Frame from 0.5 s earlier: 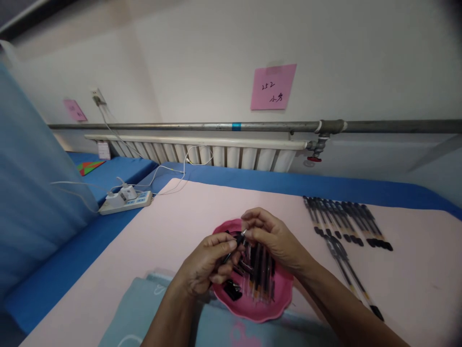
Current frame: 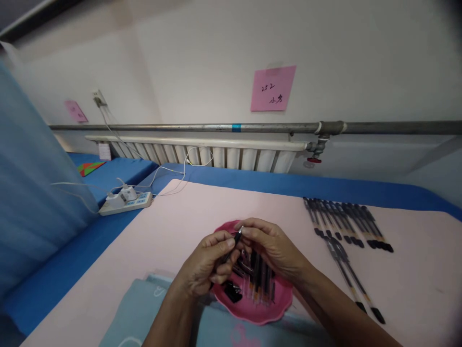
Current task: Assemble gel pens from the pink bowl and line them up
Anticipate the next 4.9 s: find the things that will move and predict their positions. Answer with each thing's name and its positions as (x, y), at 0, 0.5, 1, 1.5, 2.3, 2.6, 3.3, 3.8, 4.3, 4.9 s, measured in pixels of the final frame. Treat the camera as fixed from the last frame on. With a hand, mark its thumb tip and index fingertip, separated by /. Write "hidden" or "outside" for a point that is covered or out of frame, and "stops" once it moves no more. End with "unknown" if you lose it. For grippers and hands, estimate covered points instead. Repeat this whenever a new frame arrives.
black gel pen: (230, 251) (231, 249) (230, 249) (229, 254) (233, 244) (222, 228) (254, 271) (266, 280) (274, 283) (272, 285)
clear and black pen cap: hidden hidden hidden hidden hidden hidden (259, 231) (295, 247) (292, 252) (295, 256)
left hand: (236, 240)/(235, 246) (238, 237)/(236, 241) (237, 236)/(236, 243) (238, 236)/(235, 244) (239, 236)/(238, 246) (222, 228)/(222, 237) (277, 304)/(263, 313) (312, 332)/(290, 334) outside/(303, 346) outside/(298, 345)
right hand: (242, 229)/(237, 228) (238, 229)/(232, 227) (240, 227)/(235, 221) (238, 228)/(235, 228) (240, 225)/(239, 230) (246, 266)/(236, 266) (284, 277)/(270, 250) (330, 301)/(318, 296) (341, 309)/(332, 308) (338, 309)/(333, 313)

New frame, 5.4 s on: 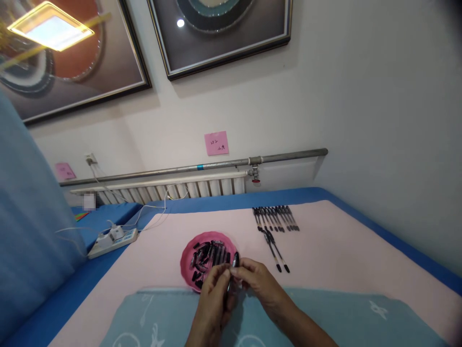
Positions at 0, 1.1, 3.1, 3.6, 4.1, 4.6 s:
black gel pen: (231, 280) (287, 251) (280, 246) stops
clear and black pen cap: (235, 262) (279, 238) (274, 236) hidden hidden hidden
left hand: (231, 265)/(233, 268) (249, 282)/(248, 273) unknown
right hand: (231, 268)/(234, 275) (295, 262)/(295, 268) unknown

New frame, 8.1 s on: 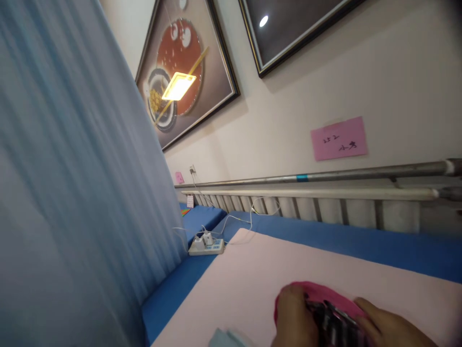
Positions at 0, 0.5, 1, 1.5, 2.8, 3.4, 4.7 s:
clear gel pen barrel: hidden hidden hidden hidden (305, 307) (306, 308) (314, 300)
left hand: (310, 308)/(316, 295) (299, 318)/(310, 303) (289, 302)/(299, 293) (290, 306)/(298, 302) (302, 308)/(306, 321) (305, 311)/(308, 319) (308, 311)/(322, 307)

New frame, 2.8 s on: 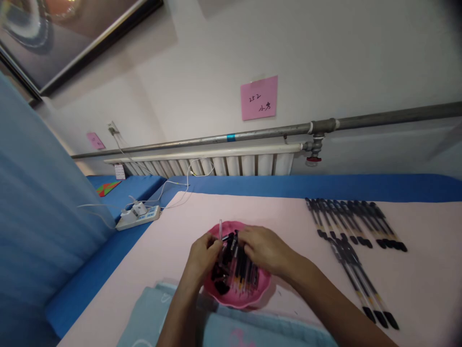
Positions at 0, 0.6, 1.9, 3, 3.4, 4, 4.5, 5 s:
clear gel pen barrel: (220, 239) (221, 240) (224, 233) (225, 234) (208, 232) (196, 226) stops
gel ink refill: hidden hidden (255, 209) (234, 219) (205, 221) (190, 219) (192, 218) (188, 220)
left hand: (218, 241)/(220, 248) (220, 242)/(221, 247) (219, 243)/(229, 236) (224, 242)/(229, 238) (208, 228)/(210, 221) (198, 223)/(195, 219) (200, 224)/(197, 220) (198, 223)/(193, 224)
right hand: (248, 242)/(242, 248) (241, 262)/(234, 266) (258, 213)/(244, 206) (247, 229)/(228, 213) (252, 226)/(241, 224) (222, 274)/(221, 274) (215, 277)/(215, 277) (231, 244)/(224, 250)

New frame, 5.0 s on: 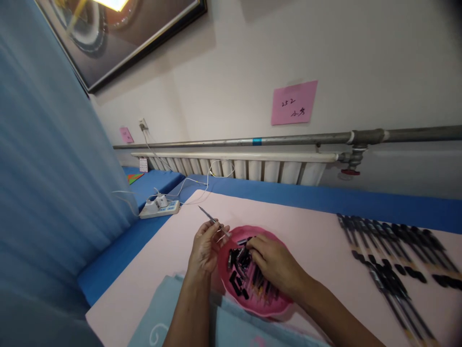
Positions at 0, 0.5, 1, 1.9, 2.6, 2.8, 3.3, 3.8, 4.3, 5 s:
clear gel pen barrel: (218, 226) (221, 228) (223, 227) (228, 229) (228, 230) (228, 230) (229, 230) (229, 230) (232, 231) (214, 233)
gel ink refill: (212, 219) (215, 221) (216, 221) (220, 224) (221, 225) (221, 225) (222, 224) (223, 224) (226, 224) (211, 222)
black pen end plug: hidden hidden (243, 242) (246, 242) (246, 242) (247, 243) (247, 243) (248, 243) (248, 247) (219, 252)
left hand: (222, 223)/(216, 223) (225, 224)/(220, 224) (231, 225)/(224, 226) (237, 227)/(231, 231) (237, 228)/(230, 231) (237, 229)/(231, 231) (237, 229)/(231, 232) (238, 230)/(232, 233) (239, 231)/(233, 234) (223, 224)/(220, 218)
right hand: (253, 250)/(245, 254) (242, 260)/(236, 266) (246, 242)/(240, 243) (249, 244)/(249, 255) (249, 245)/(248, 253) (246, 247)/(248, 253) (246, 245)/(248, 251) (247, 246)/(248, 254) (245, 249)/(247, 256) (248, 249)/(247, 255)

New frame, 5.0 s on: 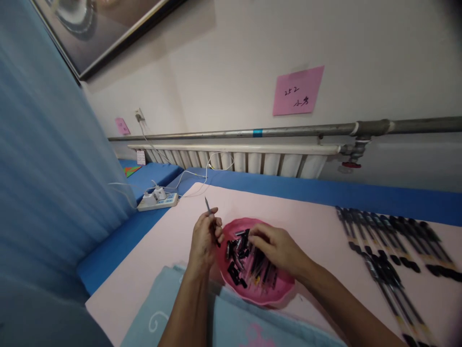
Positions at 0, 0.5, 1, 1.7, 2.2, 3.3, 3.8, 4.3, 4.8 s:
clear gel pen barrel: (213, 225) (216, 228) (231, 236) (249, 238) (249, 237) (246, 241) (248, 244) (246, 244) (221, 231)
gel ink refill: (210, 214) (215, 217) (234, 224) (254, 229) (253, 228) hidden hidden hidden hidden
black pen tip cone: hidden hidden (260, 214) (267, 211) (261, 214) (254, 221) (254, 224) (251, 222) (222, 211)
left hand: (222, 216)/(219, 210) (219, 213)/(222, 213) (238, 222)/(241, 220) (254, 232)/(257, 231) (253, 232)/(257, 231) (246, 220)/(254, 220) (252, 232)/(255, 233) (249, 228)/(252, 230) (223, 211)/(228, 215)
right hand: (248, 240)/(247, 247) (235, 267)/(230, 272) (260, 215)/(256, 210) (269, 209)/(267, 205) (263, 212)/(262, 208) (253, 224)/(256, 219) (253, 217)/(251, 227) (249, 223)/(246, 232) (262, 215)/(257, 214)

